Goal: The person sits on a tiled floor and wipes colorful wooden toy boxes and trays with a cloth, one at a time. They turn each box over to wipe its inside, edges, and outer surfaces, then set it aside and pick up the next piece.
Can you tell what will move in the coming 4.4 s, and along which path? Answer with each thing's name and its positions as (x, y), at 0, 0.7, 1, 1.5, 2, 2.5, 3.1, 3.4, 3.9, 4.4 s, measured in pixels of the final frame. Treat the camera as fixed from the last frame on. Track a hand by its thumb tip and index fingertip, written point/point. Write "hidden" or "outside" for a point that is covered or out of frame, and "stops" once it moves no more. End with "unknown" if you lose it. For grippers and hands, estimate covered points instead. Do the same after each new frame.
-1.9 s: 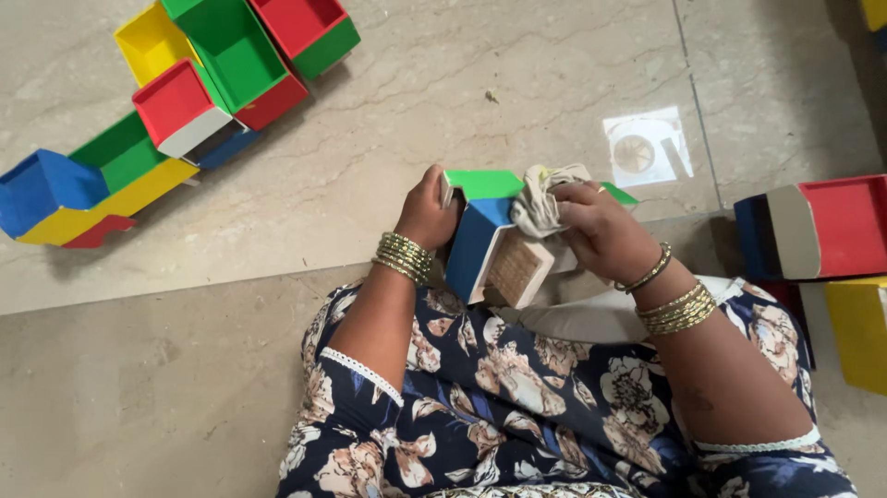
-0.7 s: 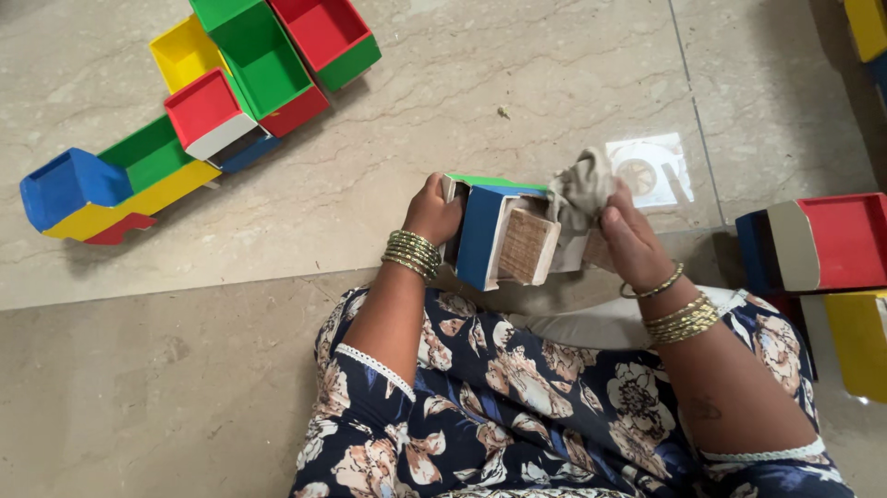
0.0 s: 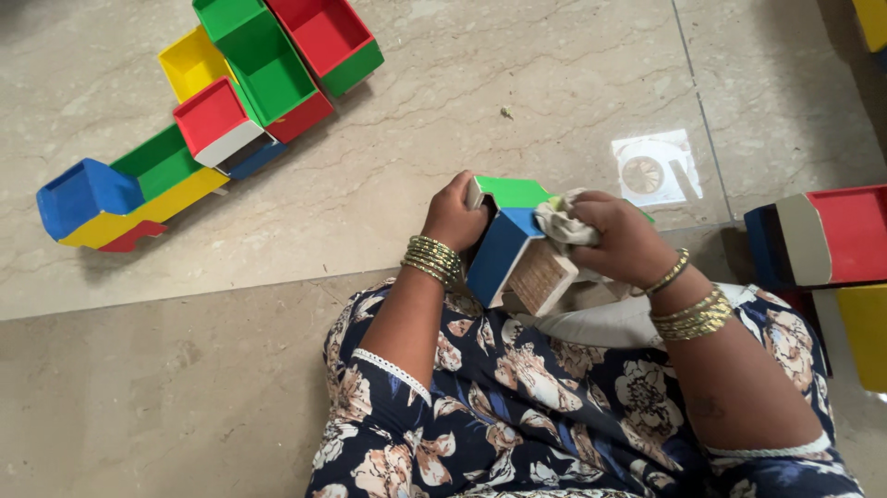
blue and green wooden toy truck: (534, 242) (535, 242) (534, 241) (529, 244) (527, 241) (528, 237) (542, 244) (548, 251) stops
off-white wiping cloth: (561, 219) (562, 220) (608, 213) (548, 206) (573, 237) (544, 216) (579, 198) (579, 205) (599, 216) (581, 220)
left hand: (477, 203)/(474, 176) (477, 205)/(478, 176) (474, 204)/(470, 176) (475, 208)/(475, 181) (471, 204)/(469, 181) (476, 203)/(459, 192) (481, 211)/(471, 187) (485, 221)/(476, 187) stops
right hand: (573, 248)/(570, 227) (556, 243)/(573, 231) (617, 215)/(603, 196) (552, 237)/(535, 215) (581, 216)/(584, 216) (543, 239)/(544, 219) (572, 223)/(577, 198) (567, 231)/(565, 208) (581, 202)/(579, 197) (564, 239)/(560, 219)

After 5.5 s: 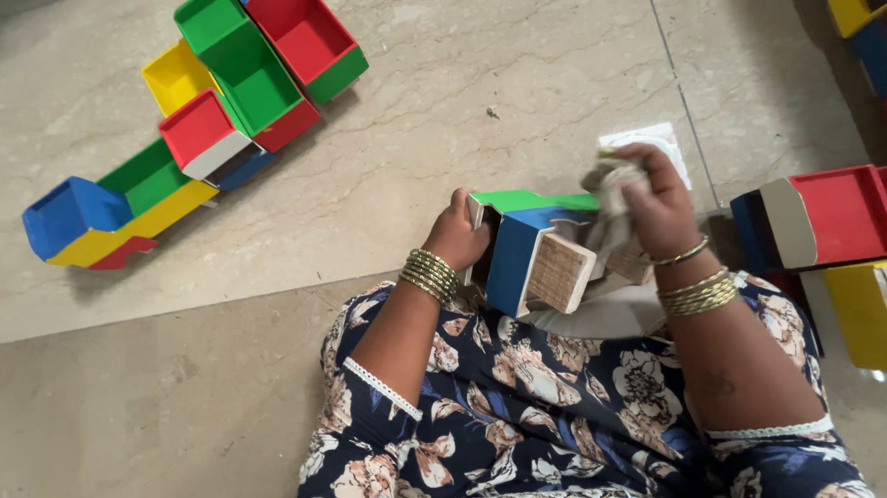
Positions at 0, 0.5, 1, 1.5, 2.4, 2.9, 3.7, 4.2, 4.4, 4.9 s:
blue and green wooden toy truck: (546, 249) (541, 250) (540, 250) (544, 253) (540, 242) (534, 217) (509, 206) (502, 220) (494, 195) (507, 224)
off-white wiping cloth: (614, 201) (574, 209) (566, 211) (611, 212) (594, 193) (615, 170) (545, 212) (587, 197) (538, 256) (568, 177)
left hand: (482, 224)/(470, 191) (480, 224)/(467, 188) (479, 222)/(465, 191) (482, 227)/(463, 192) (483, 220)/(461, 204) (473, 213)/(452, 201) (431, 189)/(423, 175) (445, 195)/(432, 175) (423, 183)/(414, 172) (448, 195)/(436, 169)
right hand: (615, 192)/(612, 171) (570, 216)/(571, 204) (564, 219)/(565, 205) (604, 180)/(599, 171) (584, 204)/(587, 183) (588, 177)/(598, 178) (527, 244)/(528, 222) (551, 221)/(557, 176) (550, 261)/(529, 231) (567, 210)/(575, 174)

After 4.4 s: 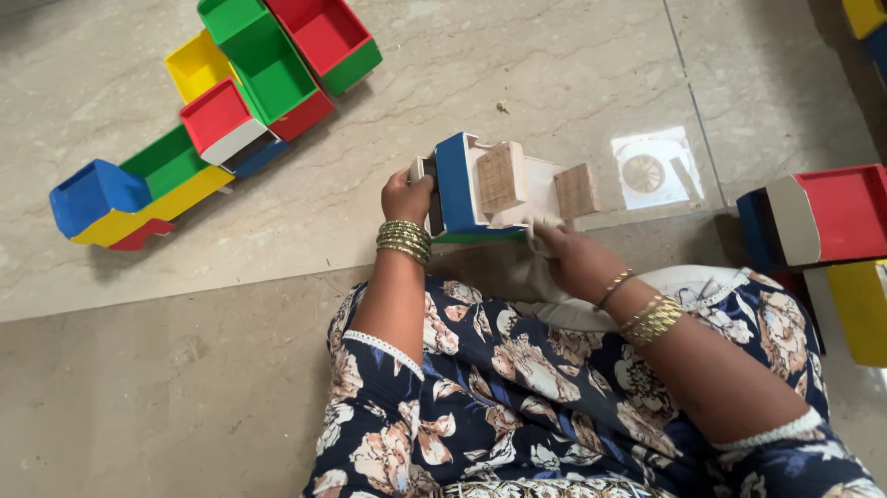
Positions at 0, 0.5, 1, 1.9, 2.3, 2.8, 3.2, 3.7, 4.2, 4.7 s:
blue and green wooden toy truck: (502, 188) (513, 216) (502, 190) (522, 213) (517, 196) (520, 190) (523, 199) (522, 203) (518, 207) (516, 198)
off-white wiping cloth: (543, 249) (575, 172) (560, 236) (562, 227) (571, 239) (549, 223) (572, 218) (539, 251) (524, 262) (564, 254)
left hand: (432, 175)/(424, 164) (456, 187)/(445, 161) (432, 178)/(423, 161) (449, 184)/(441, 159) (447, 178)/(433, 160) (452, 182)/(439, 165) (454, 182)/(440, 163) (450, 183)/(438, 163) stops
right hand: (555, 255)/(535, 225) (573, 204)/(582, 169) (580, 223)/(571, 201) (526, 258)/(524, 235) (564, 250)/(568, 241) (527, 257)/(516, 230) (560, 254)/(557, 233) (519, 281)/(513, 253) (526, 276)/(520, 257) (583, 240)/(585, 225)

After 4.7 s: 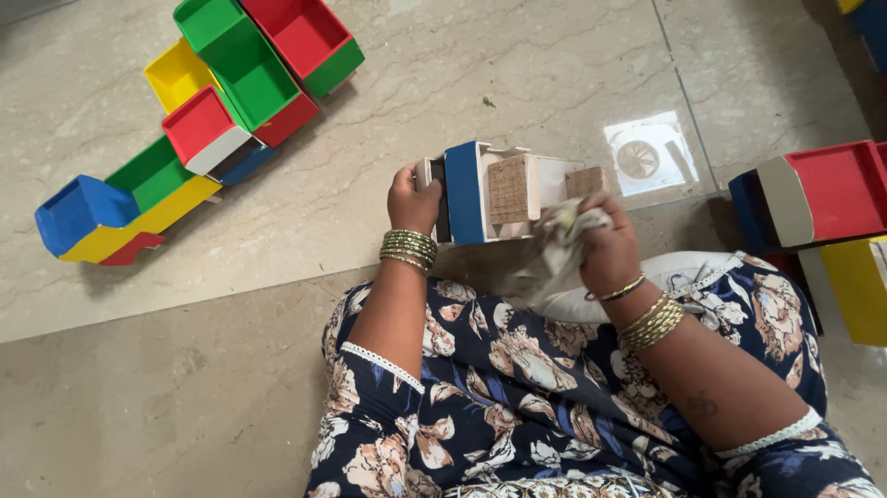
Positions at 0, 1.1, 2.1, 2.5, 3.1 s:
blue and green wooden toy truck: (507, 192) (514, 194) (507, 202) (511, 211) (523, 223)
off-white wiping cloth: (557, 246) (568, 176) (576, 193) (581, 215) (629, 207)
left hand: (436, 180)/(425, 165) (442, 179)/(430, 159) (436, 180)/(424, 157) (444, 181)/(440, 149) (455, 181)/(453, 164)
right hand: (575, 232)/(576, 216) (552, 231)/(549, 198) (557, 238)/(554, 224) (599, 225)/(590, 193) (655, 190)/(663, 161)

